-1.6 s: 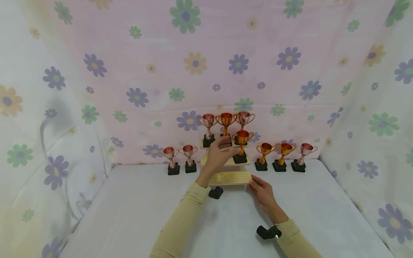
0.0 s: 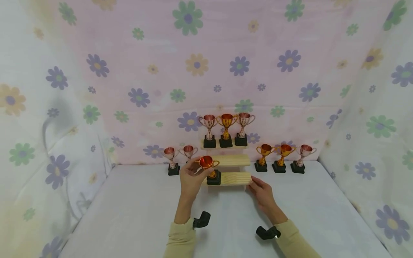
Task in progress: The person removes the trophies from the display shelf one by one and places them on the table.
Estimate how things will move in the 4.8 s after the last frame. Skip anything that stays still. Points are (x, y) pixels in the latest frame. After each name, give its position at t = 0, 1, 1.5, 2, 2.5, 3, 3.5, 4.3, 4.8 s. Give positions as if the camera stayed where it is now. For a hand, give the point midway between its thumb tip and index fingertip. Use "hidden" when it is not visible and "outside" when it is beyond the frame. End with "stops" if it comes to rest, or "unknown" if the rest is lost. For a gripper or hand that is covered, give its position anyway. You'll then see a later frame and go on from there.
small gold trophy: (210, 170) (167, 175) (154, 164) stops
small rose-pink trophy: (209, 131) (209, 131) (209, 131) (209, 131) (209, 131) (209, 131) (209, 131) (208, 131) (202, 151)
left hand: (204, 163) (162, 169) (149, 156) (148, 154) (147, 154) (136, 151) (174, 129) (207, 121) (198, 143)

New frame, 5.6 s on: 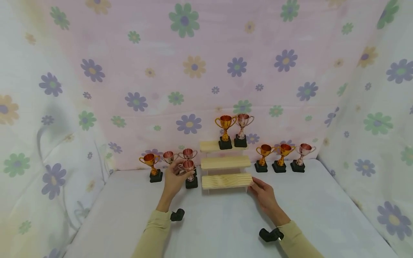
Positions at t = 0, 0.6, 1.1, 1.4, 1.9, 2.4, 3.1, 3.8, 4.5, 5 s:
small gold trophy: (225, 133) (225, 133) (225, 133) (225, 133) (225, 133) (225, 132) (219, 158) (173, 188) (170, 178) (170, 177)
left hand: (186, 167) (186, 166) (185, 165) (182, 160) (202, 134) (223, 118) (214, 151) (169, 180) (165, 169) (165, 168)

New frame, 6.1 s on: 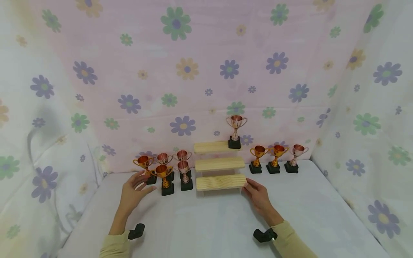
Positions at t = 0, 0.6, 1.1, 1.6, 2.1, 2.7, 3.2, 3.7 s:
small rose-pink trophy: (236, 132) (236, 132) (236, 132) (236, 132) (236, 132) (231, 154) (190, 161) (142, 178)
left hand: (146, 177) (144, 154) (197, 138) (226, 122) (234, 120) (229, 142) (185, 151) (135, 171)

